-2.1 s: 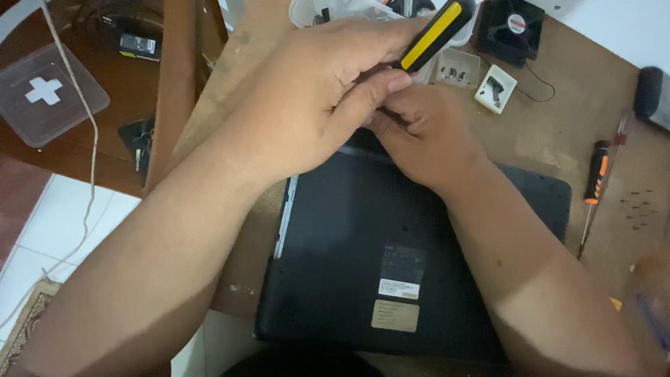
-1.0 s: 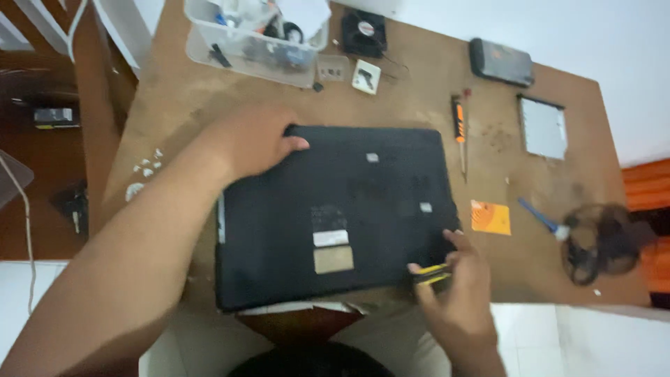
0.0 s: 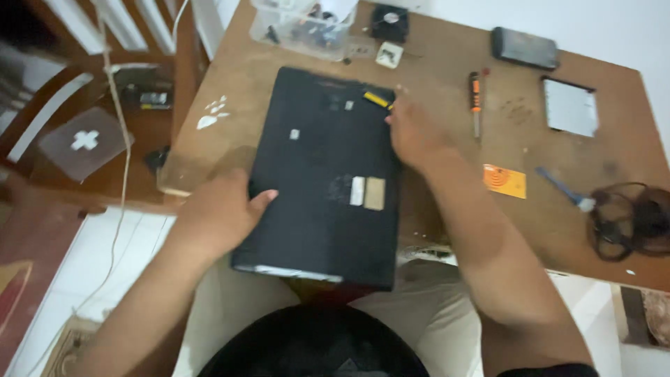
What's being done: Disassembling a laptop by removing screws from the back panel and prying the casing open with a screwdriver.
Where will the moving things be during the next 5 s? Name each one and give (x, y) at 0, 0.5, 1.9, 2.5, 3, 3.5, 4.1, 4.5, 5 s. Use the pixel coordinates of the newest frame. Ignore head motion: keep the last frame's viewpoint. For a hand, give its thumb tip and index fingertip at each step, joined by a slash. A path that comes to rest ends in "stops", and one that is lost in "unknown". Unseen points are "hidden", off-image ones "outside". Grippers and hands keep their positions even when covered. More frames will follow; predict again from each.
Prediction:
black laptop: (325, 176) (342, 161) (319, 153) (326, 160) (335, 164) (335, 162) (337, 161) stops
yellow and black screwdriver: (381, 102) (382, 83) (345, 198) (461, 209) (519, 214) (468, 250) (445, 265) (446, 249) (448, 223)
left hand: (274, 190)/(245, 200) (274, 197)/(261, 209) (267, 279)/(267, 270) (279, 275)/(254, 265) (283, 290)/(294, 216) (280, 297)/(291, 220) (283, 295)/(291, 216) (406, 253)/(458, 238) (445, 238)/(442, 207)
right hand: (392, 118)/(399, 92) (397, 98)/(407, 95) (299, 231)/(301, 240) (443, 209)/(454, 208) (467, 228)/(473, 227) (415, 257)/(412, 254) (408, 255)/(394, 258) (406, 261)/(400, 260) (446, 227)/(460, 209)

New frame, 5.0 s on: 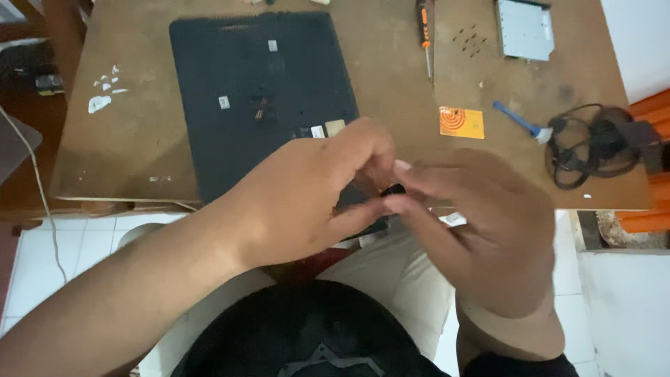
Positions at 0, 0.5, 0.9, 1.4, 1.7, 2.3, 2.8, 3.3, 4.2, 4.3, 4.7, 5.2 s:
yellow and black screwdriver: (392, 192) (368, 202) (370, 215) (370, 211) (385, 196) (276, 56) (245, 82) (266, 100) (307, 130) (289, 143) (256, 311) (237, 316)
left hand: (391, 210)/(382, 173) (368, 217)/(344, 218) (378, 228)/(355, 226) (370, 225)/(344, 222) (377, 215)/(364, 213) (305, 73)/(307, 64) (282, 105)/(281, 90) (294, 126)/(294, 115) (333, 156)/(336, 131) (312, 166)/(308, 146) (235, 296)/(215, 216) (252, 270)/(215, 216)
right hand: (391, 196)/(404, 173) (359, 209)/(368, 191) (379, 214)/(364, 190) (381, 210)/(385, 204) (402, 197)/(412, 175) (377, 178)/(354, 159) (477, 85)/(458, 90) (465, 64)/(462, 63) (317, 169)/(306, 143) (310, 173)/(312, 187) (250, 262)/(275, 252) (246, 266)/(268, 260)

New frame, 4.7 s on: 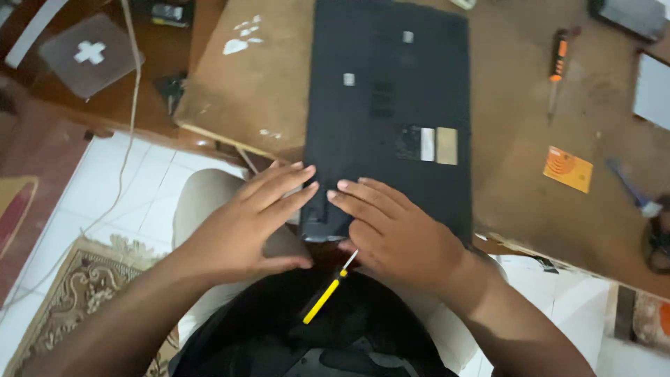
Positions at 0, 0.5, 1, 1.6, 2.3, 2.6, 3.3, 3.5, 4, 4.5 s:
black laptop: (387, 120) (386, 118) (386, 118) (385, 119) (384, 115) (383, 116) (365, 114) stops
yellow and black screwdriver: (331, 289) (309, 287) (308, 291) (362, 288) (404, 310) (481, 348) (492, 275) (496, 275) (513, 282) (494, 267)
left hand: (310, 268)/(318, 187) (329, 248)/(316, 186) (335, 240)/(303, 167) (355, 246)/(372, 201) (366, 226)/(407, 206) (408, 266)/(481, 241) (445, 244)/(467, 241) (415, 242)/(466, 254) (430, 249)/(469, 236) (403, 260)/(462, 248)
right hand: (338, 241)/(362, 239) (330, 243)/(351, 245) (328, 240)/(353, 249) (379, 239)/(401, 247) (415, 257)/(428, 259) (482, 288)/(455, 283) (436, 260)/(443, 239) (442, 253)/(449, 241) (449, 253)/(449, 240) (439, 257)/(443, 239)

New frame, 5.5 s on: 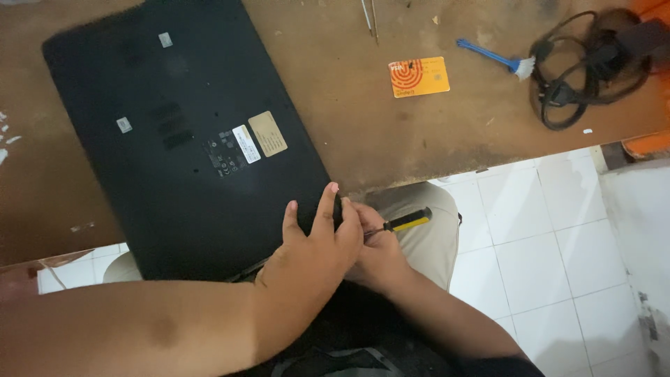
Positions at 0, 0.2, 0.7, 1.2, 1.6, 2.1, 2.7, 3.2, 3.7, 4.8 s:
black laptop: (194, 141) (193, 140) (197, 139) (176, 172) (148, 184) (150, 196) (123, 115) (145, 92) (141, 94) (145, 107)
yellow and black screwdriver: (400, 223) (403, 223) (389, 208) (370, 222) (300, 70) (269, 82) (312, 119) (325, 128) (476, 122) (449, 170)
left hand: (342, 225)/(347, 204) (327, 233)/(347, 206) (305, 239)/(350, 191) (268, 295)/(280, 288) (152, 328)/(158, 293) (71, 275)/(63, 271) outside outside outside outside
right hand: (337, 239)/(345, 203) (337, 232)/(336, 213) (340, 225)/(335, 222) (338, 228)/(329, 241) (316, 92)/(320, 60) (270, 137)/(307, 114) (298, 168)/(329, 126) (316, 170)/(360, 130) (418, 121)/(398, 116) (389, 133)/(399, 126)

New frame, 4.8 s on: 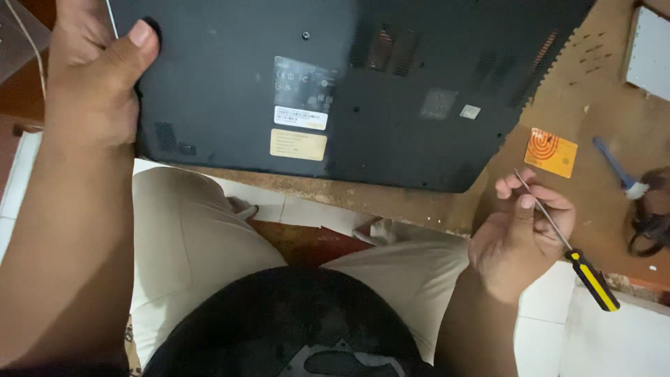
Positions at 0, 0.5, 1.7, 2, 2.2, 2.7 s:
black laptop: (335, 58) (331, 59) (322, 46) (327, 47) (325, 54) (288, 81)
left hand: (147, 33)/outside (150, 30)/outside (142, 35)/outside (142, 36)/outside (147, 46)/outside (103, 76)/(109, 49)
right hand: (529, 198)/(537, 195) (523, 201)/(536, 196) (517, 193)/(522, 192) (516, 189)/(521, 187) (514, 191)/(519, 189) (516, 200)/(516, 196)

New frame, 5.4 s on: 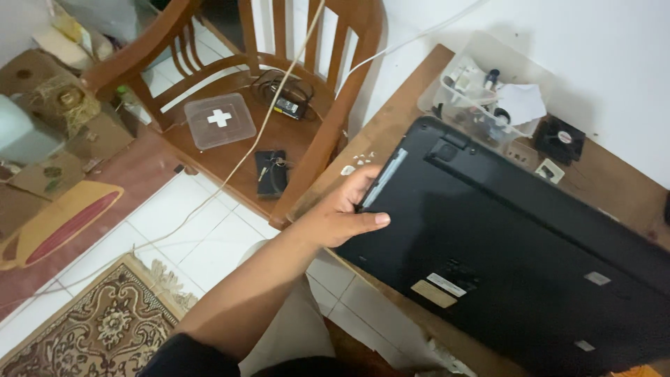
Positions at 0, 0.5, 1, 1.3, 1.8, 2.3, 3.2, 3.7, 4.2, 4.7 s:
black laptop: (508, 251) (506, 249) (507, 250) (489, 234) (452, 240) (454, 244) (441, 239) (442, 238) (460, 247) (460, 247)
yellow and black screwdriver: hidden hidden outside outside outside (624, 262) (577, 242) (566, 245) (555, 242) (604, 242)
left hand: (388, 222)/(393, 176) (390, 225)/(396, 181) (386, 217)/(393, 175) (390, 210)/(385, 172) (392, 200)/(383, 184) (427, 212)/(407, 162) (422, 224)/(378, 157) (419, 223)/(379, 153) (562, 244)/(624, 205) (604, 260)/(593, 242)

